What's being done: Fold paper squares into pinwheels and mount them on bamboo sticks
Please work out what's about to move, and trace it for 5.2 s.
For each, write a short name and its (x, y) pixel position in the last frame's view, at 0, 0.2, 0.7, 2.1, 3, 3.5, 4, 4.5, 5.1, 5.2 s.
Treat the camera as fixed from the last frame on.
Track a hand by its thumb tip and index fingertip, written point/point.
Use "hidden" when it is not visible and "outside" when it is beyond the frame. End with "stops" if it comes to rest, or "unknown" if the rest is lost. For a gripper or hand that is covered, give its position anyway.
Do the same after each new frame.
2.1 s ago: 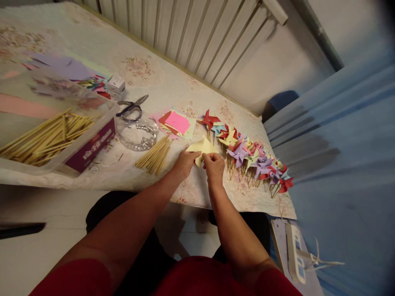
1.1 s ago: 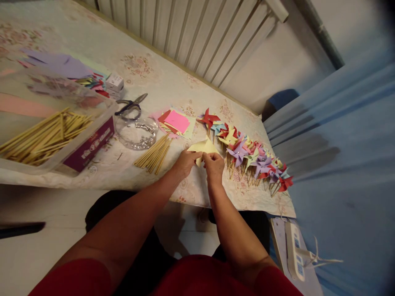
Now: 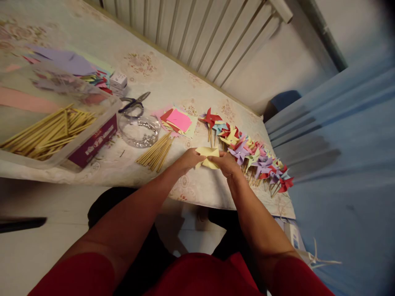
yellow paper pinwheel: (209, 157) (209, 157) (209, 157) (204, 148) (205, 146) (205, 147) (206, 147) (208, 150) (210, 157) (210, 158)
left hand: (207, 160)/(210, 157) (206, 161)/(209, 158) (208, 160)/(206, 160) (204, 149)/(202, 152) (203, 149)/(201, 153) (203, 150)/(200, 154) (204, 148)/(200, 153) (206, 152)/(205, 153) (208, 160)/(210, 157) (208, 161)/(210, 158)
right hand: (207, 157)/(208, 156) (207, 159)/(208, 157) (209, 159)/(207, 156) (207, 149)/(207, 149) (207, 153)/(205, 158) (206, 153)/(205, 158) (206, 153)/(204, 157) (224, 147)/(225, 147) (209, 157)/(209, 157) unknown

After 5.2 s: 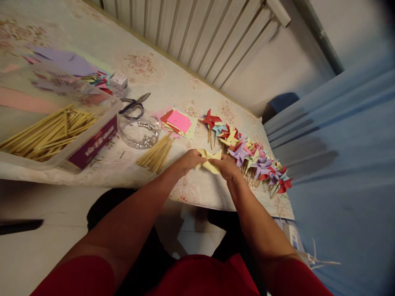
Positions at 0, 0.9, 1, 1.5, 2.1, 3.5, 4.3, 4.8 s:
yellow paper pinwheel: (210, 159) (210, 147) (209, 148) (204, 149) stops
left hand: (208, 162)/(211, 159) (210, 153)/(209, 152) (210, 153)/(209, 152) (207, 151)/(204, 153) (206, 151)/(203, 153) (203, 151)/(200, 154) stops

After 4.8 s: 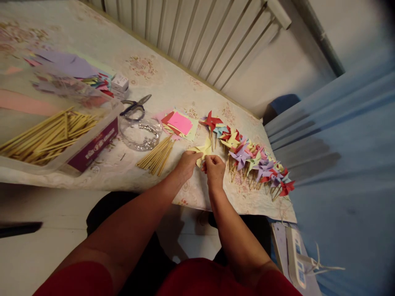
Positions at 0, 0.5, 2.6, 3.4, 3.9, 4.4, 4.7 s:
right hand: (206, 156)/(205, 161) (211, 151)/(212, 153) (142, 139)/(139, 139) (206, 176)/(206, 179) (202, 179)/(196, 182) (203, 179)/(197, 181) (205, 179)/(200, 182)

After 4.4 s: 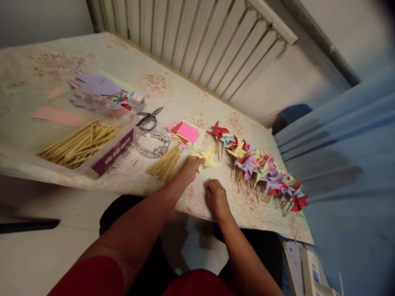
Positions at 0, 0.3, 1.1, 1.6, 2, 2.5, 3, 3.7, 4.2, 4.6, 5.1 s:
left hand: (208, 160)/(204, 163) (210, 158)/(205, 161) (210, 157)/(205, 161) (213, 159)/(209, 162) (214, 159)/(208, 163) (214, 160)/(209, 163) (214, 160)/(212, 163) (207, 161)/(204, 165) (207, 160)/(204, 164) (206, 160)/(203, 163) (208, 162)/(206, 163)
right hand: (209, 188)/(203, 189) (211, 188)/(206, 190) (213, 189)/(210, 192) (214, 162)/(213, 164) (214, 161)/(212, 164) (213, 161)/(212, 164) (213, 161)/(211, 165) (211, 161)/(211, 164) (210, 160)/(209, 164) (210, 160)/(209, 163) (209, 160)/(212, 161)

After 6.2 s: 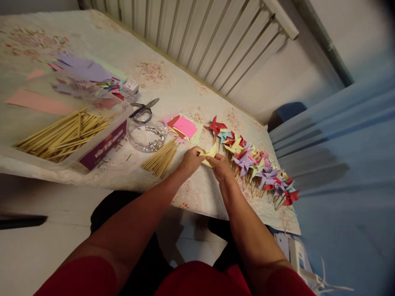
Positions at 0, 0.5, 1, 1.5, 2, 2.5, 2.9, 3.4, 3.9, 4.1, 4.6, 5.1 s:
yellow paper pinwheel: (209, 154) (209, 154) (209, 158) (200, 172) (193, 174) (193, 171) (193, 172) (193, 173) stops
left hand: (206, 157)/(204, 156) (208, 159)/(209, 156) (212, 161)/(210, 159) (201, 174)/(200, 171) (197, 174)/(194, 170) (195, 172)/(195, 168) (195, 172)/(194, 168) (196, 174)/(196, 170) stops
right hand: (206, 157)/(206, 156) (206, 157)/(206, 155) (212, 160)/(210, 160) (228, 194)/(224, 194) (227, 196)/(223, 197) (228, 201)/(225, 204) (229, 205)/(226, 207) stops

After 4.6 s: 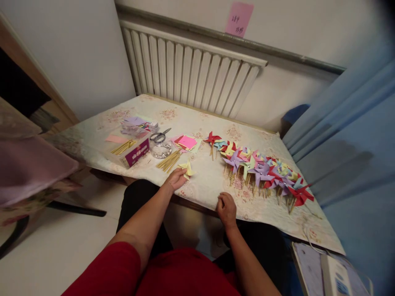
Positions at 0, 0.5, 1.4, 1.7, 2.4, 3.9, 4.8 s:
yellow paper pinwheel: (187, 169) (187, 170) (186, 171) (183, 178) (180, 189) stops
bamboo stick: hidden hidden hidden hidden (173, 169) (190, 176) (219, 176)
left hand: (189, 170)/(189, 167) (188, 170)/(189, 168) (188, 172)/(190, 170) (184, 180)/(188, 178) (177, 188)/(178, 188) (178, 188)/(182, 186) (181, 188)/(183, 185)
right hand: (221, 199)/(217, 198) (221, 199)/(218, 198) (221, 196)/(218, 197) (205, 185)/(202, 186) (177, 172)/(173, 169) (196, 178)/(193, 180) (220, 177)/(219, 177)

